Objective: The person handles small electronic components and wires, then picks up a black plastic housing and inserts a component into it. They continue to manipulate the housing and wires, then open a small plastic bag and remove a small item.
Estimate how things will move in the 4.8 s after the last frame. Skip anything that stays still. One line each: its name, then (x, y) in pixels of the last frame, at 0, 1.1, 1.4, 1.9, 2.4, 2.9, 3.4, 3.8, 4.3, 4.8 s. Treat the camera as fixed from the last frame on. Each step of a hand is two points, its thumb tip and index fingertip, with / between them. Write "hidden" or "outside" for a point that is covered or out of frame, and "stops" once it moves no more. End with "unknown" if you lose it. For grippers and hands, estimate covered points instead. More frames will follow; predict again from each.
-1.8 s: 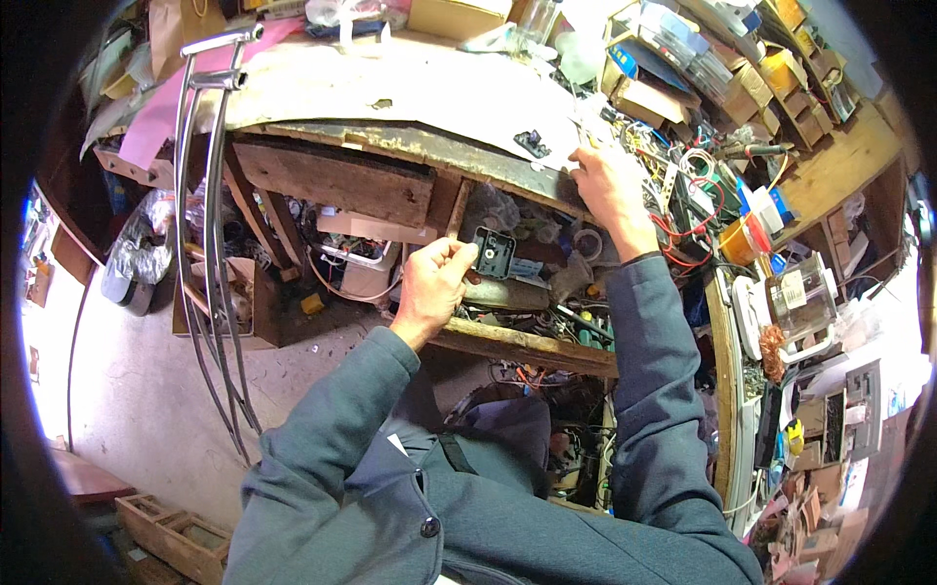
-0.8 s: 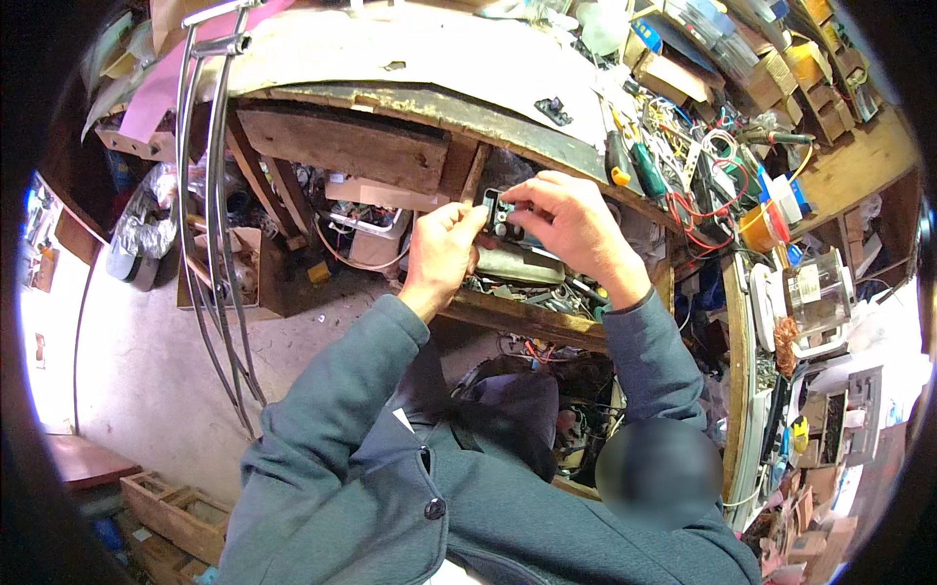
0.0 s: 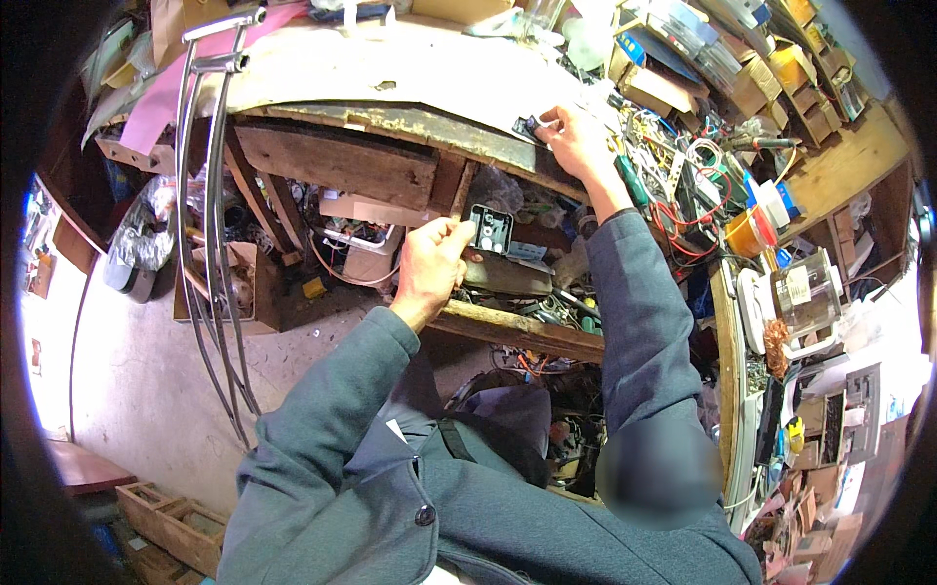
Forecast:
black square plastic housing: (489, 230) (476, 221) (469, 226) (469, 224) (468, 222) (477, 220) stops
black plastic cover plate: (527, 129) (491, 194) (471, 210) (472, 213) (470, 213) (483, 188) (494, 193) (496, 187) (494, 199) (486, 207)
small white plastic gear: (490, 231) hidden hidden hidden hidden hidden hidden (481, 212) hidden hidden
right hand: (538, 132)/(545, 121) (503, 215)/(509, 203) (484, 229)/(487, 210) (485, 236)/(489, 217) (489, 234)/(479, 202) (507, 194)/(505, 180) (499, 217)/(497, 207) (502, 211)/(505, 200) (494, 221)/(498, 211) (500, 228)/(498, 223)

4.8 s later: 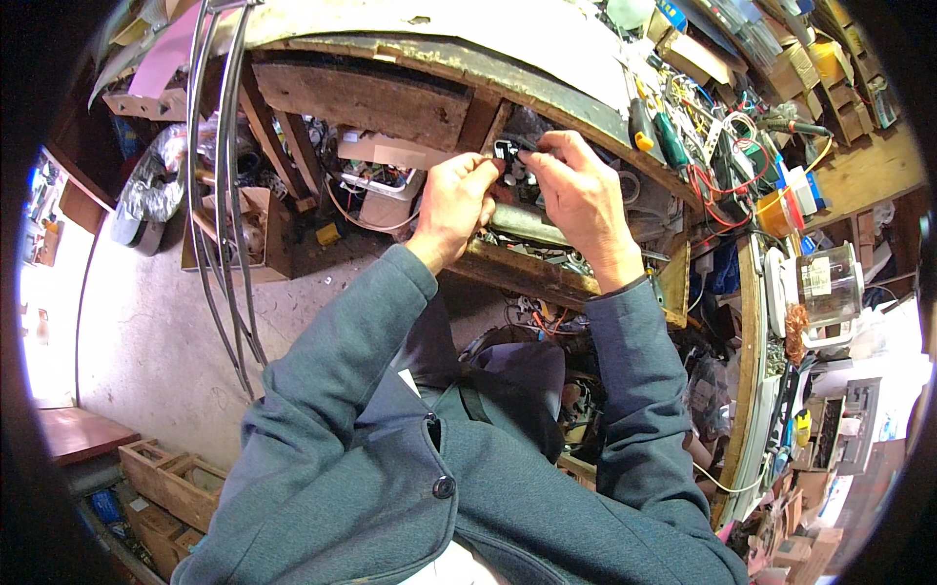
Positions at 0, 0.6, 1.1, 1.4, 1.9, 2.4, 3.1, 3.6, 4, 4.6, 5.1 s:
black plastic cover plate: (524, 145) (523, 146) (512, 152) (511, 148) (513, 146) (557, 140) (538, 136) (540, 144) (530, 145) (524, 153) (593, 92)
right hand: (536, 170)/(534, 164) (540, 168)/(537, 157) (517, 186)/(527, 183) (523, 178)/(527, 173) (524, 177)/(523, 169) (557, 157)/(569, 123) (520, 167)/(529, 151) (543, 167)/(537, 138) (527, 170)/(533, 131) (527, 187)/(520, 130) (577, 99)/(596, 75)

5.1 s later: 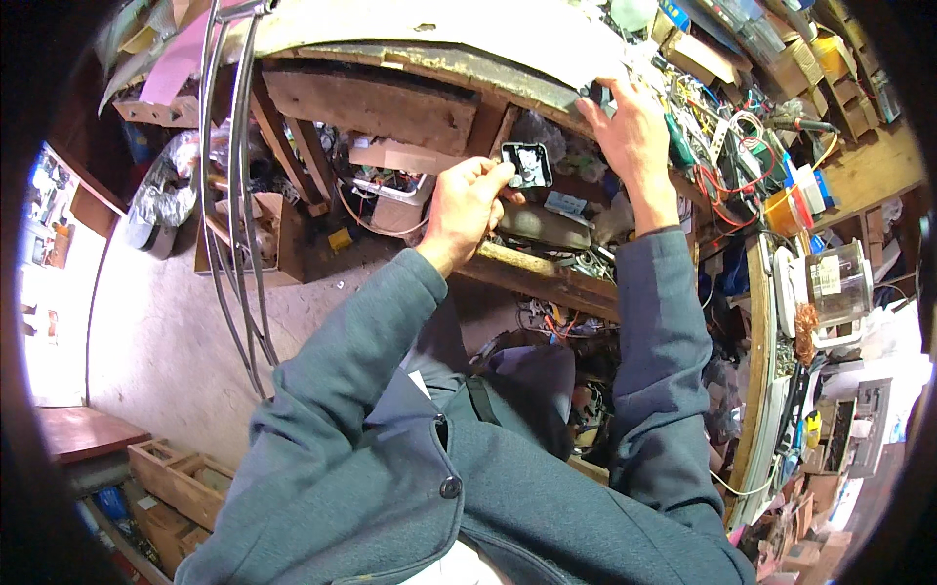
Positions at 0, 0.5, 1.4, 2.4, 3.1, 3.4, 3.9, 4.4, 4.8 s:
right hand: (583, 102)/(601, 78) (545, 178)/(540, 158) (527, 170)/(531, 146) (529, 169)/(530, 151) (530, 166)/(542, 162) (527, 167)/(533, 164) (524, 173)/(529, 172) (530, 182)/(537, 181) (531, 175)/(543, 172)

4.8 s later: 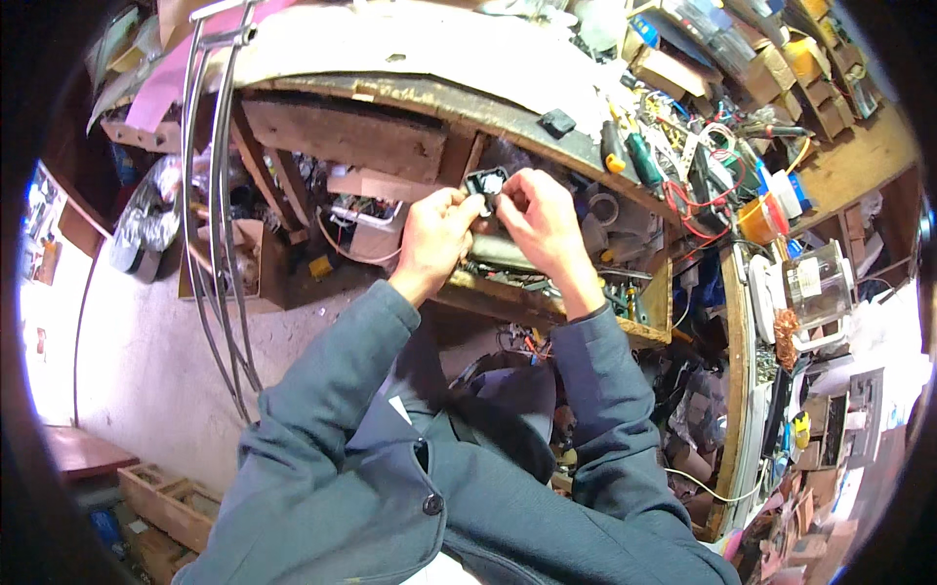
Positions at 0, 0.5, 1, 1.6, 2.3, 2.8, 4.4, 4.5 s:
right hand: (498, 201)/(509, 198) (496, 197)/(507, 193) (510, 199)/(521, 194) (534, 179)/(533, 174) (495, 199)/(494, 180) (500, 198)/(503, 183) (512, 193)/(511, 180) (512, 193)/(511, 180)

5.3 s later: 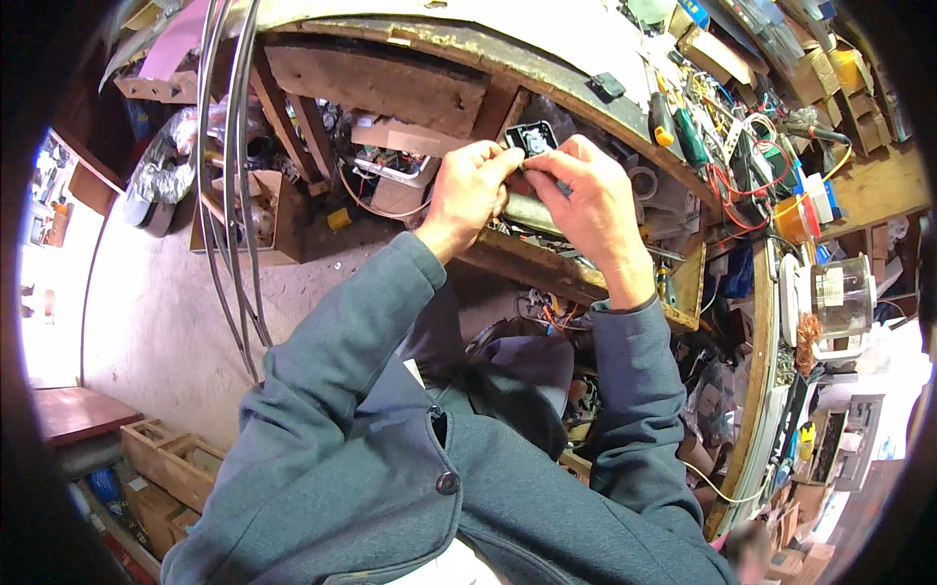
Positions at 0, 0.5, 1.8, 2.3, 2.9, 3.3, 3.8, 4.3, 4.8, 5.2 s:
black square plastic housing: (530, 142) (529, 141) (521, 143) (525, 146) (540, 156) stops
right hand: (534, 177)/(535, 167) (527, 177)/(527, 164) (529, 174)/(531, 163) (530, 168)/(541, 157) (576, 142)/(584, 139) (561, 137)/(567, 130) (566, 137)/(569, 129) (551, 154)/(555, 143) (566, 151)/(564, 140) (554, 158)/(558, 145)

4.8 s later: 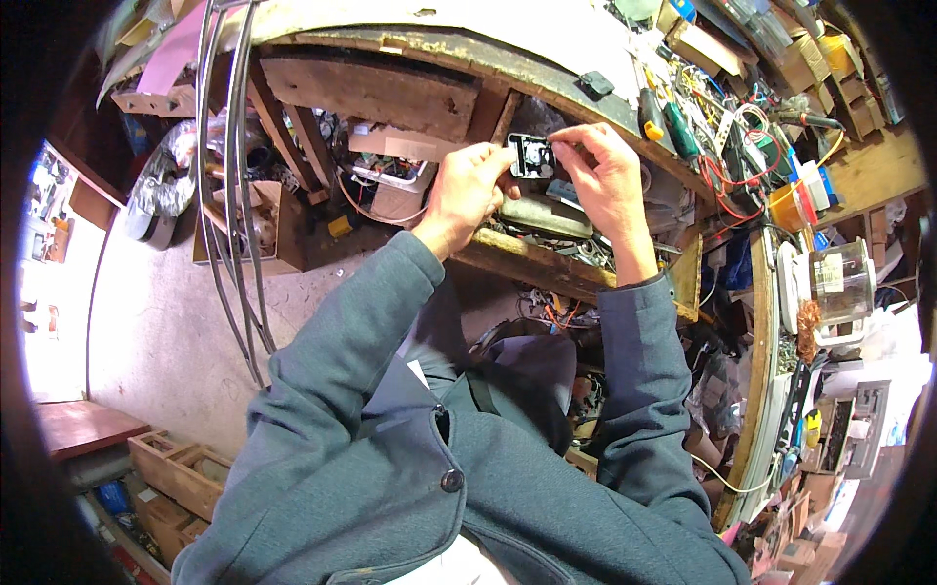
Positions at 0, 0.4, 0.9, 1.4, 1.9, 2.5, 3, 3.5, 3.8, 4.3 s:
right hand: (557, 150)/(555, 140) (545, 157)/(549, 145) (539, 167)/(543, 148) (542, 170)/(540, 143) (541, 167)/(546, 145) (540, 169)/(553, 151) (545, 170)/(549, 161) (567, 165)/(571, 158) (558, 181)/(558, 171) (600, 95)/(611, 78)

